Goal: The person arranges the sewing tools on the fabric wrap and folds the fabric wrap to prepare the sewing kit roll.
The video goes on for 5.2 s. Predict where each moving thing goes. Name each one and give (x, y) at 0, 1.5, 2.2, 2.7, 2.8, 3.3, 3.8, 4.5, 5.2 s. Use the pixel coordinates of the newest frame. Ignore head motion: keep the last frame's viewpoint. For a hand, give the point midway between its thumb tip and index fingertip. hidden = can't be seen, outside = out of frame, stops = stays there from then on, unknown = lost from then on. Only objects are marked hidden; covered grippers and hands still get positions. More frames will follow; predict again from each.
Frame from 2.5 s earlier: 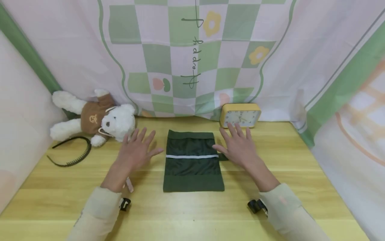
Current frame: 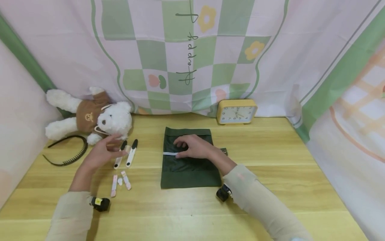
white and black thread snips: (120, 155) (118, 150) (123, 145) (129, 142) (130, 141) (136, 138) (139, 135) (148, 133) (159, 134)
left hand: (133, 143) (129, 144) (132, 137) (137, 134) (138, 134) (144, 129) (148, 126) (157, 123) (167, 124)

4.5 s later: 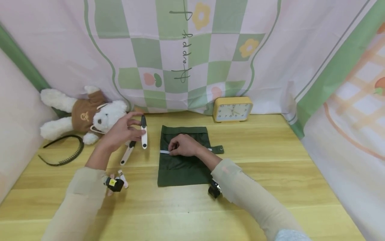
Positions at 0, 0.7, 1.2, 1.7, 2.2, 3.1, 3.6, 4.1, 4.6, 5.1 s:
white and black thread snips: (144, 132) (155, 133) (158, 131) (162, 133) (163, 135) (164, 142) (164, 144) (165, 149) (165, 153) (165, 155)
left hand: (153, 121) (163, 123) (167, 122) (170, 123) (171, 125) (173, 132) (174, 135) (174, 138) (174, 141) (173, 143)

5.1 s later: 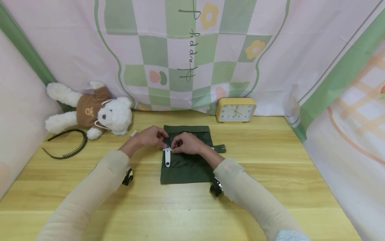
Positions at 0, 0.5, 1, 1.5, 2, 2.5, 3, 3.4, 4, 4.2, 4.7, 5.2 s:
small cream thread spool: (134, 134) (134, 134) (134, 134) (134, 134) (134, 134) (134, 134) (134, 134) (135, 133) (143, 120) (145, 114) (159, 111) (171, 112)
left hand: (176, 141) (176, 138) (169, 132) (155, 127) (145, 129) (146, 133) (144, 134) (145, 133) (152, 121) (154, 115) (167, 112) (178, 114)
right hand: (180, 150) (180, 151) (181, 150) (186, 148) (187, 149) stops

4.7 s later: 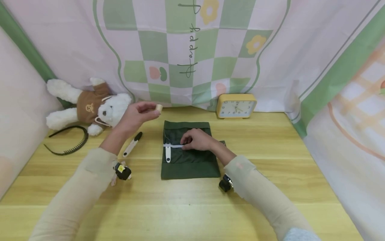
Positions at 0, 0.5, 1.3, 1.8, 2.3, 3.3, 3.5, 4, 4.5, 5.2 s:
small cream thread spool: (159, 108) (171, 109) (174, 126) (175, 134) (177, 138) (177, 141) stops
left hand: (167, 109) (178, 110) (182, 127) (183, 134) (186, 138) (186, 137) (185, 138) (186, 140) (186, 140) (187, 143)

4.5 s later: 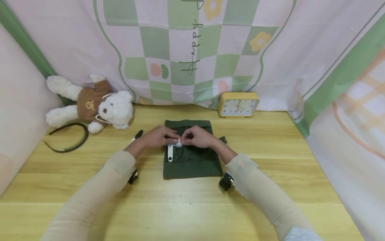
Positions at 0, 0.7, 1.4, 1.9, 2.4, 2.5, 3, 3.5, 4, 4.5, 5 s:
left hand: (187, 139) (189, 142) (189, 144) (189, 143) (181, 133) (176, 130) (159, 128) (151, 130) (146, 132) (145, 134) (148, 135)
right hand: (190, 143) (190, 144) (190, 144) (192, 144) (197, 143) (198, 143) stops

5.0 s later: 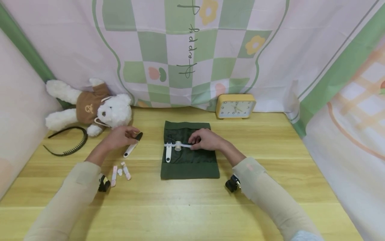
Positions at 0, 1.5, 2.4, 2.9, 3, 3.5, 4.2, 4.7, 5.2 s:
white and black thread snips: (133, 145) (139, 141) (158, 135) (168, 133) (169, 133) (175, 130) (182, 126) (187, 132) (189, 137)
left hand: (147, 137) (155, 132) (168, 124) (175, 121) (176, 121) (181, 119) (185, 116) (191, 122) (194, 126)

